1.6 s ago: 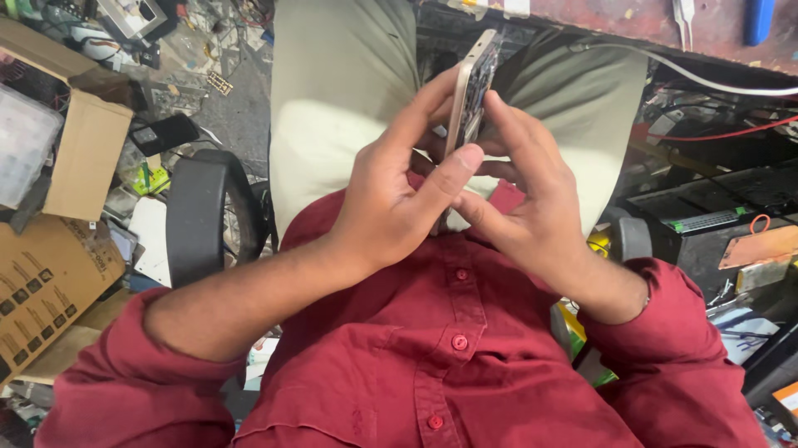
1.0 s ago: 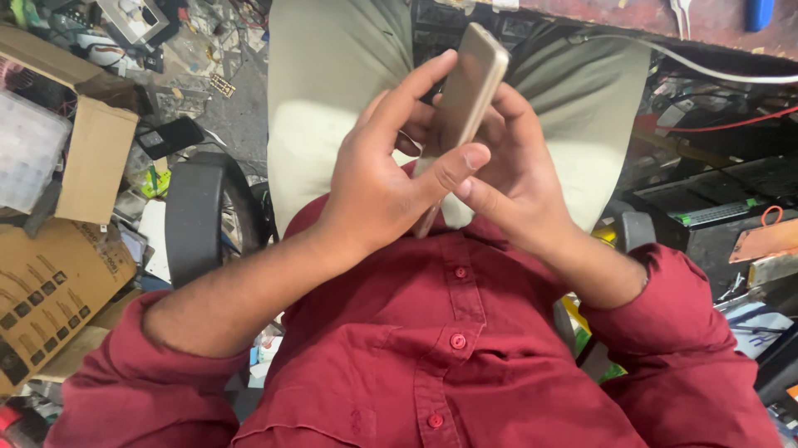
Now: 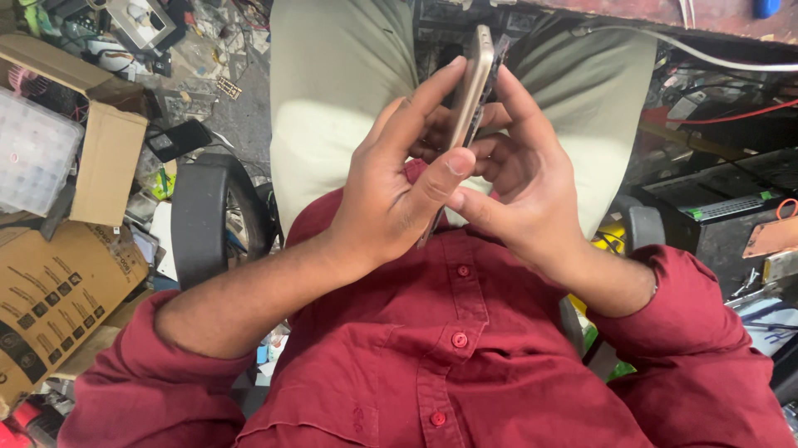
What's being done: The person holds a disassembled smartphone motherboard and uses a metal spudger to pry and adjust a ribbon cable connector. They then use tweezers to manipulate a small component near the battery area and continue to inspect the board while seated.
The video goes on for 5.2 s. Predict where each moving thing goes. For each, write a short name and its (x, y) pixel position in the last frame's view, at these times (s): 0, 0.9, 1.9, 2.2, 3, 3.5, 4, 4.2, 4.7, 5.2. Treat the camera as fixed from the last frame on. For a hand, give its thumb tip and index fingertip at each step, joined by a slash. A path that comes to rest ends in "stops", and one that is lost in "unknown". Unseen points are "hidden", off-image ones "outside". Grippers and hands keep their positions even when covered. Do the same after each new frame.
smartphone body with blue motherboard and battery: (484, 106) (611, 70) (600, 44) (600, 42) (580, 106) (501, 126) (458, 130) (468, 124) (428, 76) (432, 86)
gold phone back housing: (464, 112) (441, 121) outside outside outside stops
left hand: (460, 162)/(445, 80) (435, 112)/(442, 63) outside outside (589, 86)/(611, 64) (501, 92)/(515, 81) (457, 121)/(465, 104) (472, 121)/(481, 109) (426, 71)/(439, 37) (416, 67)/(476, 27)
right hand: (453, 196)/(498, 72) (607, 100)/(651, 17) (589, 78)/(649, 1) (588, 77)/outside (560, 146)/(616, 69) (505, 179)/(502, 113) (481, 187)/(470, 140) (486, 179)/(478, 132) (533, 43)/outside (557, 93)/(574, 92)

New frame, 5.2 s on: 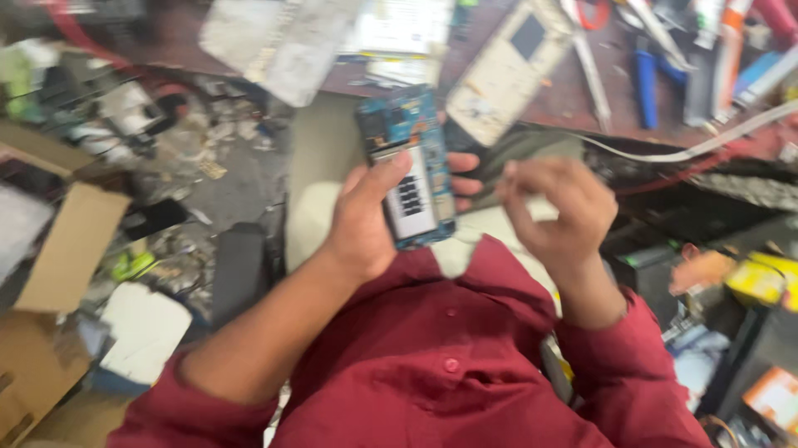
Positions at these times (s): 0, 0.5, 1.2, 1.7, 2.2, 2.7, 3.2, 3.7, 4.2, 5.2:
smartphone body with blue motherboard and battery: (409, 168) (428, 195) (446, 196) (456, 200) (479, 218) (477, 216) (471, 217) stops
curved metal tweezers: (653, 27) (663, 34) (640, 128) (621, 211) (573, 261) (573, 261) (559, 263) stops
left hand: (397, 154)/(439, 125) (420, 165)/(459, 170) (434, 164)/(473, 179) (458, 201)/(474, 176) (477, 237)/(486, 202) (475, 238)/(481, 208) (467, 238)/(475, 216) (467, 241)/(473, 213) (467, 242)/(472, 217) (465, 240)/(470, 220)
right hand: (506, 172)/(519, 170) (652, 47)/(673, 27) (716, 119)/(720, 114) (581, 227)/(618, 211) (530, 278)/(585, 264) (533, 270)/(592, 261) (522, 271)/(577, 264) stops

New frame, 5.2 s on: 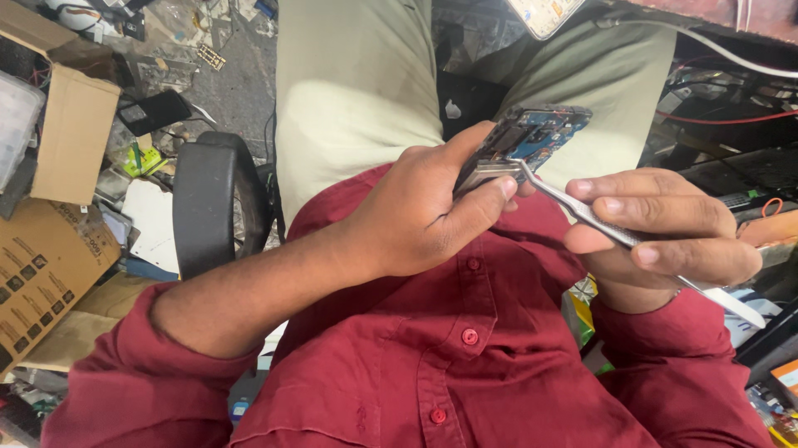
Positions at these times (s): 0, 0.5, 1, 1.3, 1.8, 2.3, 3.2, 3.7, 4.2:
smartphone body with blue motherboard and battery: (515, 153) (515, 152) (515, 151) (515, 151) (514, 150) (513, 151) (504, 149) (470, 144) (475, 152)
curved metal tweezers: (638, 245) (639, 244) (639, 242) (639, 241) (641, 239) (641, 238) (632, 227) outside outside
white charging cable: (723, 53) (723, 53) (723, 53) (723, 53) (723, 53) (723, 53) (723, 53) outside outside
left hand: (504, 188)/(516, 159) (506, 189)/(516, 153) (504, 186)/(523, 147) (503, 187)/(521, 147) (503, 187)/(523, 141) (501, 188)/(524, 143) (494, 169)/(512, 130) (487, 129)/(502, 111) (497, 144)/(507, 119)
right hand: (570, 236)/(656, 236) (573, 235)/(654, 235) (575, 232)/(655, 232) (573, 230)/(654, 230) (573, 231)/(656, 227) (575, 229)/(655, 228) (558, 218)/(638, 214) outside outside

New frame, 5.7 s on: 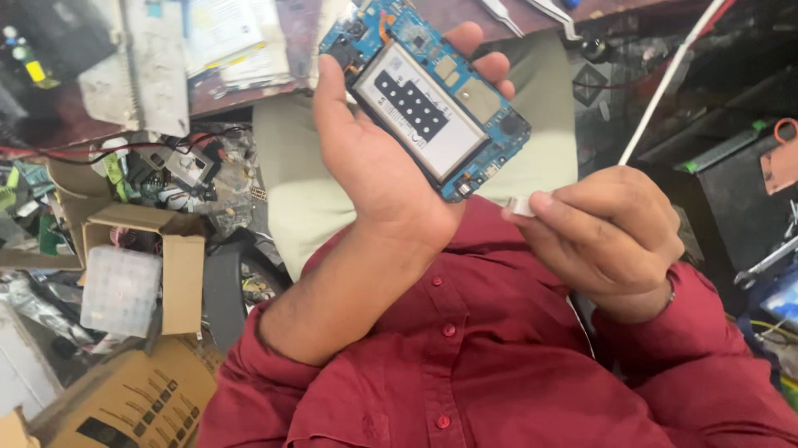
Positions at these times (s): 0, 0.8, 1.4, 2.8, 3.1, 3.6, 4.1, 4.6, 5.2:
smartphone body with blue motherboard and battery: (424, 97) (400, 100) (392, 104) (412, 94) (420, 99) (417, 95) (418, 96) (422, 104) (500, 145)
white charging cable: (661, 87) (653, 92) (619, 71) outside outside outside outside outside outside
left hand: (321, 66)/(418, 27) (317, 103)/(415, 61) (328, 116)/(434, 95) (369, 88)/(414, 42) (378, 87)/(438, 61) (376, 82)/(435, 56) (401, 88)/(431, 58) (407, 91)/(439, 67) (436, 137)/(529, 111)
right hand: (511, 201)/(534, 197) (507, 180)/(515, 170) (494, 174)/(510, 168) (470, 159)/(489, 150) (474, 166)/(491, 149) (463, 168)/(486, 152) (464, 165)/(483, 149) (469, 167)/(490, 151) (526, 176)/(608, 94)

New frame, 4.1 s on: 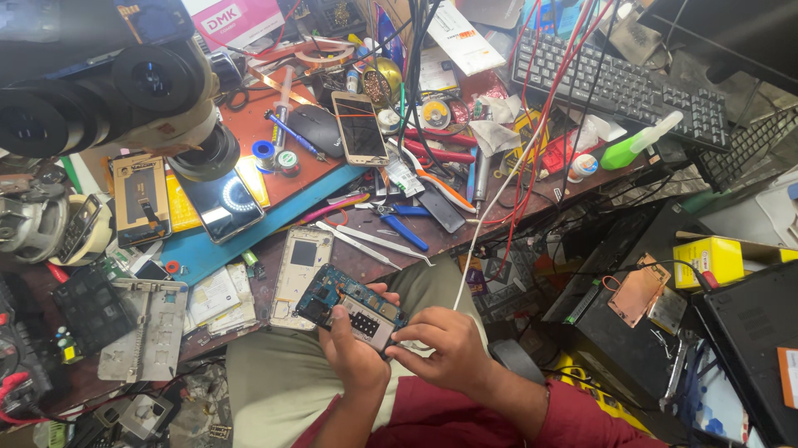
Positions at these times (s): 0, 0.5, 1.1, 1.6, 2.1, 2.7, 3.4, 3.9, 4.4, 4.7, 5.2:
smartphone body with blue motherboard and battery: (349, 311) (352, 316) (411, 333) (417, 337) (406, 325) (407, 327) (401, 327) (397, 322) stops
white charging cable: (483, 218) (486, 222) (511, 225) (512, 229) stops
left hand: (336, 309)/(355, 286) (340, 310)/(361, 291) (362, 337)/(426, 306) (378, 335)/(419, 308) (372, 323)/(411, 306) (375, 322)/(402, 306) (372, 320)/(398, 307) (366, 316)/(394, 297) (363, 316)/(391, 304) stops
right hand: (390, 353)/(399, 338) (394, 354)/(404, 339) (428, 351)/(451, 292) (419, 359)/(437, 309) (413, 351)/(428, 304) (414, 355)/(429, 311) (412, 354)/(425, 310) stops

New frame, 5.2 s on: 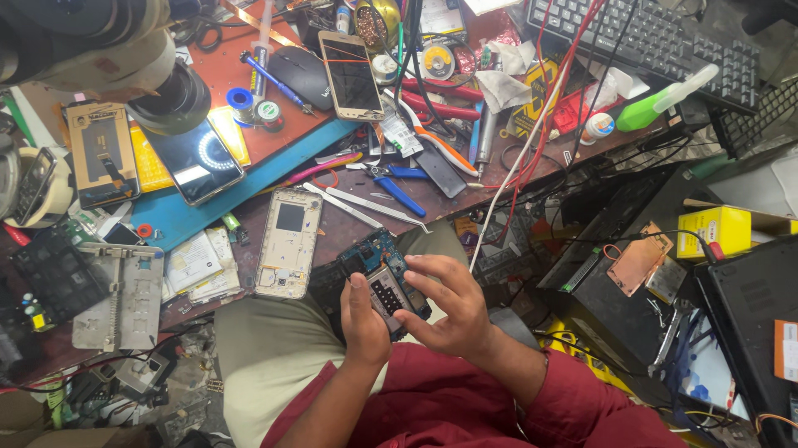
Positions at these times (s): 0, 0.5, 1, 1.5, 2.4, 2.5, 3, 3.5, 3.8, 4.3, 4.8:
smartphone body with blue motherboard and battery: (382, 285) (382, 287) (451, 224) (394, 290) (399, 285) stops
left hand: (352, 278)/(381, 268) (352, 279)/(381, 268) (353, 279)/(385, 261) (351, 288)/(395, 258) (357, 287)/(406, 262) stops
right hand: (395, 315)/(409, 274) (396, 315)/(409, 275) (401, 311)/(415, 273) (406, 313)/(420, 278) (410, 309)/(423, 276) (410, 306)/(423, 275) (409, 308)/(422, 275) (412, 306)/(423, 275) (414, 304)/(424, 272) (436, 315)/(435, 269) (416, 314)/(418, 267)

